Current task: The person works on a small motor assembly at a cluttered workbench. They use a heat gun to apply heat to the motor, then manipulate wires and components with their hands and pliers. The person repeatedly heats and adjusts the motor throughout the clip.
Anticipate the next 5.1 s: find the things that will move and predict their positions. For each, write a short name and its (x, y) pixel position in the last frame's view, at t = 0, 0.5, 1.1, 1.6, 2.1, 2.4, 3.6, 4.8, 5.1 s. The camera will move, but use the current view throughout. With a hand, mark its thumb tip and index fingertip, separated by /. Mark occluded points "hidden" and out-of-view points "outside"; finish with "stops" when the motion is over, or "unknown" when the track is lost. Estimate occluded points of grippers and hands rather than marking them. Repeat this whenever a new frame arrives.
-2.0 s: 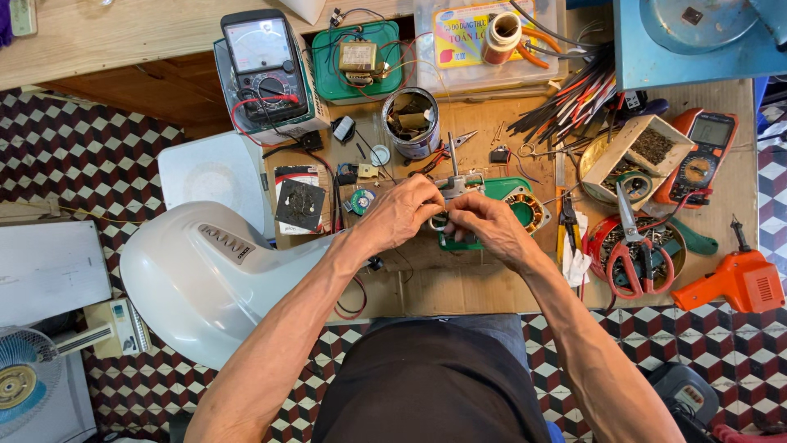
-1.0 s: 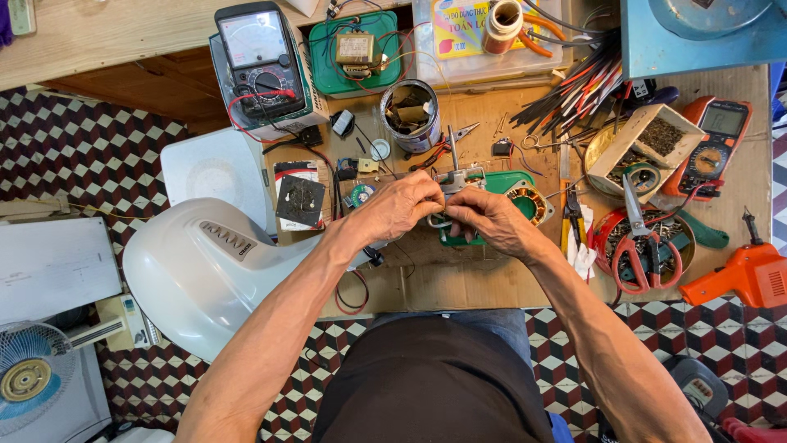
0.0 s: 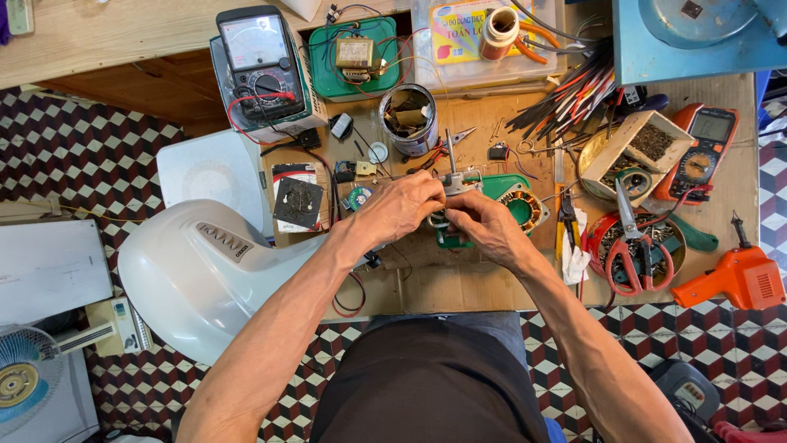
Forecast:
left hand: (441, 208)/(436, 203) (432, 204)/(433, 198) (433, 205)/(433, 201) (438, 206)/(435, 197) (436, 207)/(437, 200) (431, 207)/(433, 201) (429, 200)/(427, 176) (433, 191)/(424, 179) (423, 193)/(415, 182)
right hand: (449, 215)/(443, 211) (447, 212)/(452, 206) (444, 213)/(452, 209) (454, 214)/(450, 207) (448, 216)/(451, 214) (444, 214)/(453, 213) (532, 310)/(549, 297) (459, 229)/(463, 219) (570, 280)/(577, 272)

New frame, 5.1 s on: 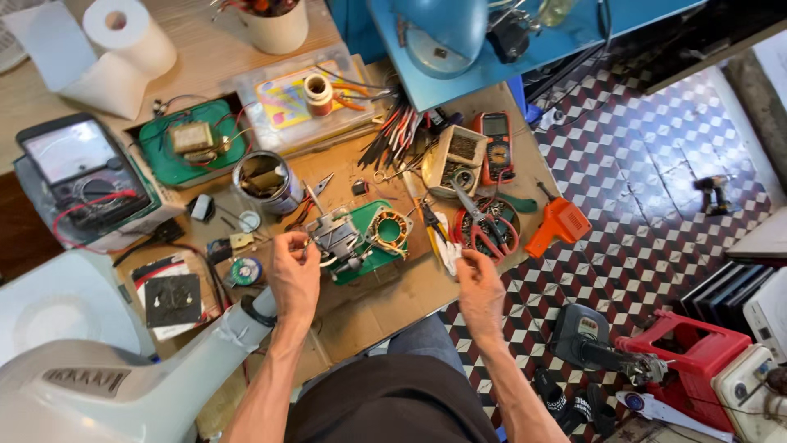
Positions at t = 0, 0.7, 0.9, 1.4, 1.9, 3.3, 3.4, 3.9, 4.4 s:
orange soldering gun: (561, 221) (584, 226) (601, 215) (568, 176) (509, 162) (538, 161) (548, 170) (509, 247) (425, 261)
blue solder spool with green label: (245, 271) (245, 271) (245, 271) (245, 271) (245, 271) (245, 271) (245, 271) (259, 262) (246, 259)
left hand: (313, 243)/(303, 237) (316, 263)/(295, 259) (312, 264)/(302, 270) (306, 261)/(288, 265) (299, 261)/(279, 261) (238, 290)/(236, 282) (223, 279)/(219, 270) (271, 271)/(258, 251) (253, 273)/(256, 247)
right hand: (459, 264)/(463, 255) (550, 230)/(558, 235) (575, 220)/(574, 225) (531, 192)/(536, 186) (482, 180)/(489, 193) (505, 177)/(512, 177) (514, 183)/(522, 181) (470, 255)/(475, 245) (397, 272)/(397, 246)

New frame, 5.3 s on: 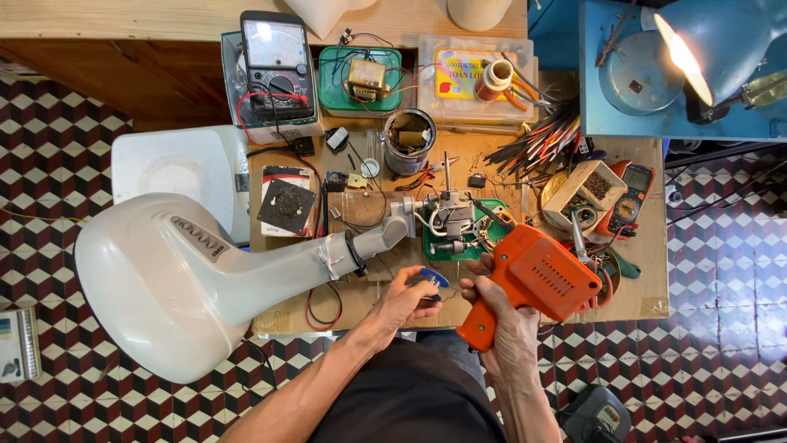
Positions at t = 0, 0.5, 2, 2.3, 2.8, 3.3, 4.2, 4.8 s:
orange soldering gun: (536, 276) (525, 263) (516, 269) stops
left hand: (433, 286)/(426, 272) (453, 286)/(454, 281) (428, 226)/(420, 229) stops
right hand: (483, 282)/(493, 258) (477, 270)/(485, 247) (476, 275)/(477, 272) stops

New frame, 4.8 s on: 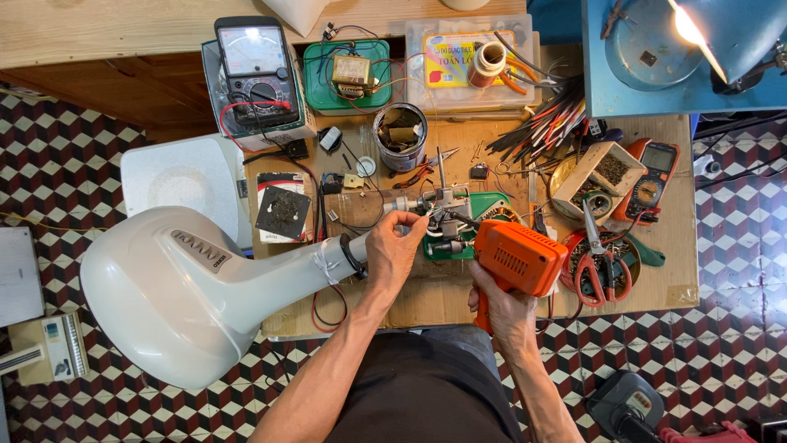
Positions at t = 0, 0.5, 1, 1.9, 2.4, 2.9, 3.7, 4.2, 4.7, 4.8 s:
orange soldering gun: (516, 258) (516, 258) (514, 258) (514, 259) (519, 259) (515, 258) (517, 258) (553, 274) (677, 324) (680, 318)
left hand: (425, 220)/(418, 226) (425, 220)/(418, 224) (425, 220)/(418, 225) (426, 221)/(419, 225) (422, 220)/(416, 225) (422, 220)/(414, 226) (419, 223)/(413, 229) (439, 253)/(429, 252) (449, 288)/(439, 273) (455, 297)/(444, 280)
right hand: (474, 268)/(477, 262) (473, 268)/(478, 262) (473, 268)/(476, 262) (472, 269)/(476, 263) (476, 269)/(479, 262) (474, 267)/(477, 261) (478, 267)/(481, 258) (520, 280)/(522, 272) (678, 305)/(655, 298) (682, 296)/(663, 293)

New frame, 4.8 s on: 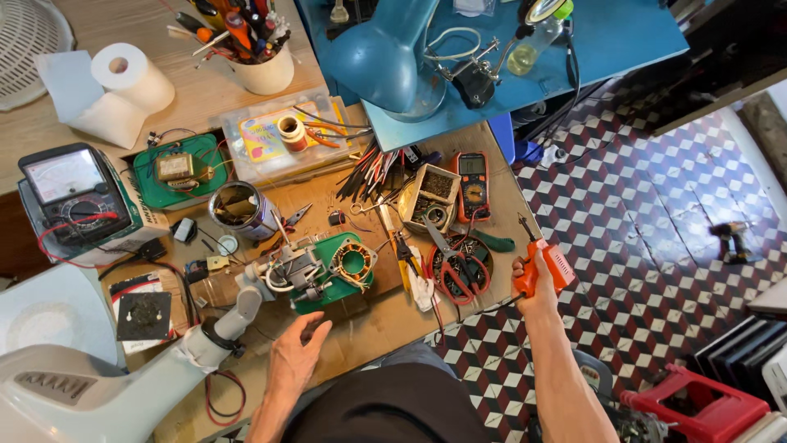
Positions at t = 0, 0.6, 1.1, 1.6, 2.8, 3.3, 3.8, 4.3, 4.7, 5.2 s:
orange soldering gun: (546, 268) (525, 234) stops
left hand: (328, 325)/(320, 312) (265, 282)/(256, 279) (287, 257)/(285, 256) (278, 258)/(267, 250) (277, 263)/(274, 262) (275, 265)/(273, 262) (277, 265)/(272, 259) (278, 264)/(272, 261) (278, 265)/(272, 261) (276, 265)/(276, 253)
right hand: (538, 249)/(528, 253) (524, 249)/(526, 258) (296, 256)/(303, 248) (286, 258)/(292, 251) (295, 247)/(293, 239) (295, 242)/(297, 244) (288, 251)/(292, 254) (298, 240)/(298, 237) (288, 254)/(277, 244) (284, 251)/(289, 248)

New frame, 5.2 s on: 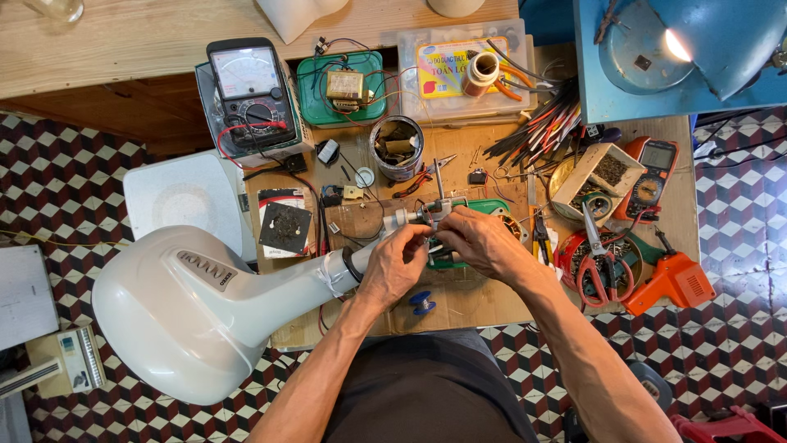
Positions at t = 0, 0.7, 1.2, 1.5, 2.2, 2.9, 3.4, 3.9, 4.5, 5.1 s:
short black wire: hidden hidden hidden hidden (398, 292) (398, 292) (398, 292) (398, 292) (424, 300) (446, 287)
small thin wire piece: hidden hidden hidden hidden (460, 239) (497, 313) (486, 312) (487, 332) (463, 314) (471, 297)
left hand: (426, 246)/(427, 231) (427, 240)/(426, 236) (424, 238)/(422, 234) (422, 231)/(419, 230) (361, 205)/(367, 197) (350, 177)/(348, 171) (351, 223)/(352, 220) (399, 275)/(397, 282) (423, 303)/(426, 303) (438, 282)/(442, 281)
right hand: (442, 236)/(444, 232) (451, 230)/(447, 234) (442, 227)/(441, 230) (441, 221)/(439, 227) (461, 218)/(456, 219) (511, 299)/(505, 300) (493, 300)/(487, 302) (488, 330)/(483, 333) (467, 324)/(451, 315) (495, 301)/(484, 301)

